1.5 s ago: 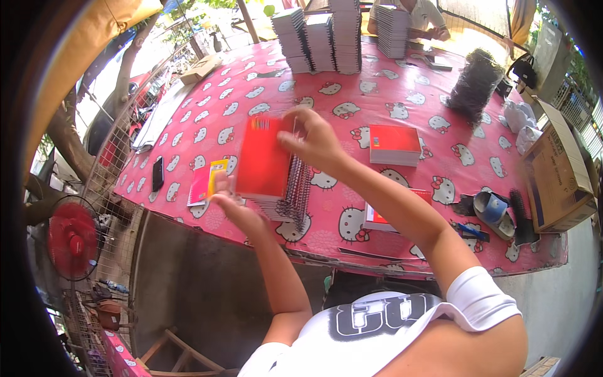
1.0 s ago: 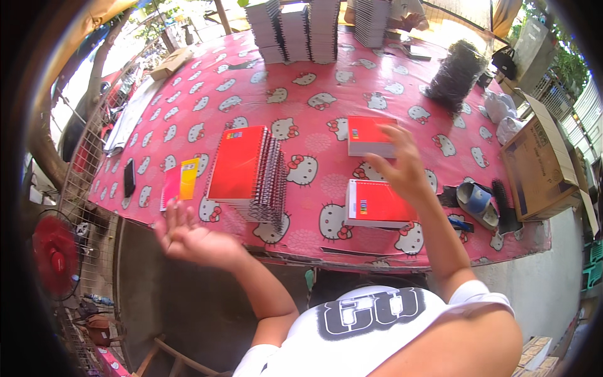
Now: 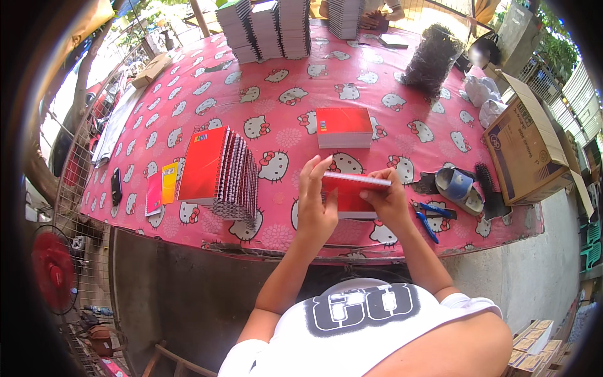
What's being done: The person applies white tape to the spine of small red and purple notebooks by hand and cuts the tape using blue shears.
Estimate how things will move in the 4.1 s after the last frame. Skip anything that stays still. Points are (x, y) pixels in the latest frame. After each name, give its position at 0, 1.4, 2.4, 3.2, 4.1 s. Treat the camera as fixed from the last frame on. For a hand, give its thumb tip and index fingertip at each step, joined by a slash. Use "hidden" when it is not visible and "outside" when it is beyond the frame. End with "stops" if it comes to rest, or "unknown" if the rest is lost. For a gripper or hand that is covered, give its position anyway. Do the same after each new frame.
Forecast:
red spiral notebook: (354, 189) (355, 188) (353, 188) (357, 190) (371, 187)
blue and grey slipper: (459, 189) (459, 189) (459, 189) (455, 186) (394, 157)
black spiral binding coil: hidden (394, 186) (378, 185) (398, 195) (390, 187)
left hand: (333, 191)/(332, 159) (365, 191)/(358, 178) (361, 190)/(358, 178) (365, 193)/(362, 181) (368, 187)/(356, 173)
right hand: (360, 192)/(373, 183) (396, 191)/(398, 179) (373, 187)/(379, 179) (458, 204)/(470, 192) (402, 163)/(403, 141)

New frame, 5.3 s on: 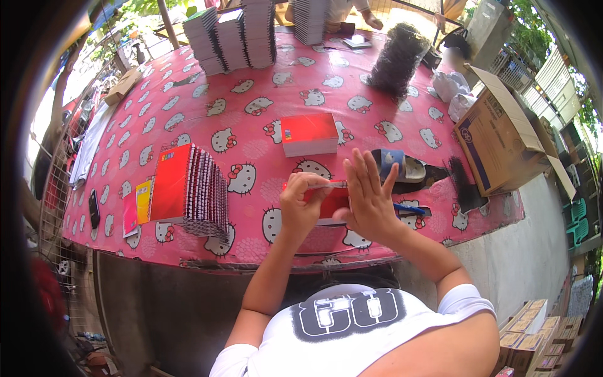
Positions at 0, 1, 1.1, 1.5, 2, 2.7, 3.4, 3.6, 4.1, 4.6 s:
red spiral notebook: (333, 196) (333, 197) (334, 197) (341, 196) (341, 193) (338, 190) (315, 189) stops
blue and grey slipper: (397, 167) (397, 167) (397, 167) (394, 166) (374, 152) (352, 154) (427, 174) stops
blue-handled shears: (411, 210) (411, 210) (411, 210) (411, 210) (411, 210) (411, 210) (394, 211) (372, 220) (359, 219) (352, 224)
black spiral binding coil: (340, 185) (338, 187) (338, 186) (361, 192) (355, 186) (345, 181) (335, 190) (336, 186) (337, 188) (333, 184)
left hand: (329, 189)/(325, 184) (327, 191)/(323, 185) (326, 192)/(323, 185) (331, 193)/(327, 182) (332, 190)/(324, 177) (310, 187)/(305, 167) (331, 211)/(324, 203) (332, 212)/(327, 204) (329, 213)/(329, 204) (323, 207)/(323, 206)
right hand: (332, 206)/(349, 159) (339, 187)/(348, 184) (341, 186)/(347, 183) (408, 184)/(413, 168) (378, 159)/(380, 146) (354, 165)/(349, 146) (394, 221)/(403, 202) (369, 233)/(373, 210) (358, 235)/(363, 208) (361, 231)/(355, 220)

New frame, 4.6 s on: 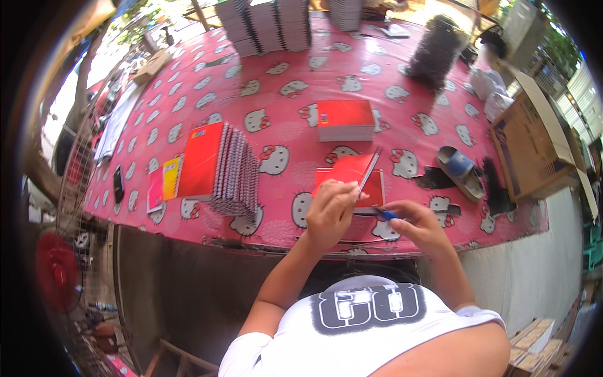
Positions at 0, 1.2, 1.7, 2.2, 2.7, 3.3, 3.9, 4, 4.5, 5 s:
red spiral notebook: (352, 173) (198, 156) stops
red spiral notebook: (366, 191) (366, 191) (366, 191) (346, 191) (360, 187) (340, 190) (353, 188) stops
blue-handled shears: (385, 215) (438, 202) stops
black spiral binding coil: (368, 172) (181, 156) stops
black spiral binding coil: hidden hidden hidden hidden hidden hidden hidden (484, 167) (402, 185) (400, 186)
left hand: (357, 194)/(357, 193) (259, 203)/(237, 187) (298, 186)/(283, 177) (300, 190)/(287, 177) (330, 179)/(332, 157) (319, 198)/(290, 164) (365, 185)/(365, 176) (366, 186)/(364, 174) (367, 191)/(363, 180) (369, 190)/(363, 177)
right hand: (392, 222)/(387, 211) (376, 181)/(392, 160) (335, 210)/(324, 202) (347, 189)/(332, 173) (375, 187)/(382, 168) (358, 193)/(367, 180) (481, 170)/(482, 163) (483, 167)/(483, 160) (392, 190)/(393, 176) (391, 190)/(387, 180)

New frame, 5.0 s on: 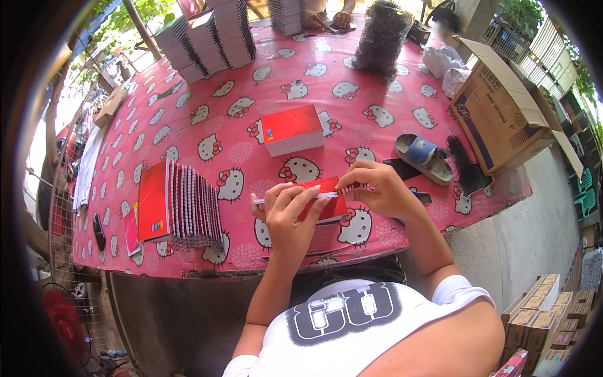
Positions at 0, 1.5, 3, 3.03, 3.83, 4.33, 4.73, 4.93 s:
black spiral binding coil: (354, 189) (344, 191) (336, 189) (336, 189) (335, 187) (341, 185) (338, 180) (334, 173)
left hand: (322, 200)/(314, 188) (323, 199)/(316, 190) (283, 202)/(255, 184) (282, 203)/(257, 184) (301, 200)/(255, 171) (318, 196)/(304, 188) (308, 193)/(261, 169) (300, 201)/(259, 176)
right hand: (346, 196)/(339, 186) (334, 198)/(336, 185) (330, 196)/(333, 185) (330, 195)/(333, 185) (330, 195)/(335, 182) (341, 199)/(339, 174) (347, 193)/(352, 166) (345, 208)/(353, 187)

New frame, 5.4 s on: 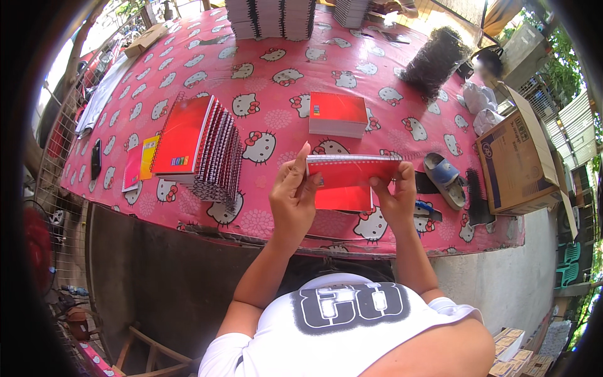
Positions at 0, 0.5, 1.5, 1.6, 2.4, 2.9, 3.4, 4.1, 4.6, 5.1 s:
red spiral notebook: (352, 172) (346, 188) (348, 189) (352, 191) (339, 189) (348, 189) (347, 192) (348, 190) (339, 186) (336, 185)
black spiral binding coil: (393, 157) (385, 181) (388, 185) (391, 186) (377, 179) (382, 181) (383, 185) (355, 177) (335, 167) (328, 168)
left hand: (318, 177)/(303, 144) (321, 187)/(300, 156) (348, 185)/(351, 163) (352, 184)/(353, 173) (332, 184)/(309, 150) (354, 184)/(349, 173) (353, 186)/(348, 176) (350, 180)/(335, 159) (326, 176)/(321, 158) (320, 177)/(315, 150)
right hand: (367, 181)/(384, 171) (352, 195)/(363, 183) (348, 195)/(360, 182) (351, 195)/(363, 181) (374, 183)/(379, 177) (378, 184)/(382, 175) (375, 195)/(377, 178) (363, 197)/(363, 184) (346, 189)/(350, 173) (336, 193)/(334, 167)

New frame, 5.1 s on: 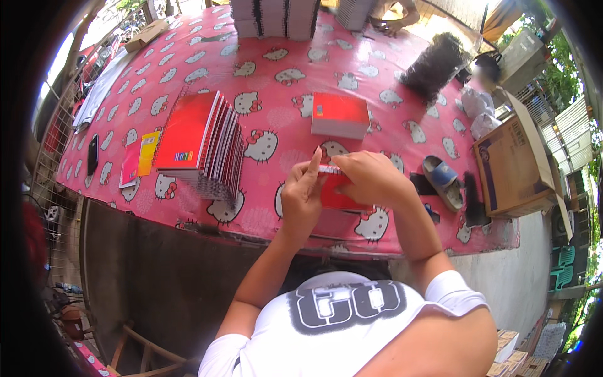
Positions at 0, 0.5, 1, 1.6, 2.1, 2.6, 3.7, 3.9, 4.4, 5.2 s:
red spiral notebook: (339, 188) (336, 187) (351, 185) (359, 199) (352, 205) (341, 183) (327, 179) (328, 181) (326, 179) (334, 166)
black spiral binding coil: (332, 170) (332, 173) (363, 177) (367, 187) (371, 197) (364, 159) (330, 167) (329, 171) (327, 172) (331, 151)
left hand: (324, 179)/(320, 152) (321, 180)/(319, 166) (335, 195)/(338, 185) (346, 225)/(345, 225) (339, 215)/(325, 194) (337, 204)/(341, 188) (312, 172)/(299, 152) (306, 170)/(299, 158) (299, 169)/(296, 162) (350, 208)/(315, 165)
right hand: (339, 196)/(338, 169) (332, 182)/(330, 164) (349, 187)/(352, 173) (364, 226)/(370, 215) (352, 208)/(362, 175) (377, 207)/(390, 158) (355, 192)/(361, 168) (353, 192)/(366, 166) (352, 193)/(364, 168) (345, 194)/(353, 171)

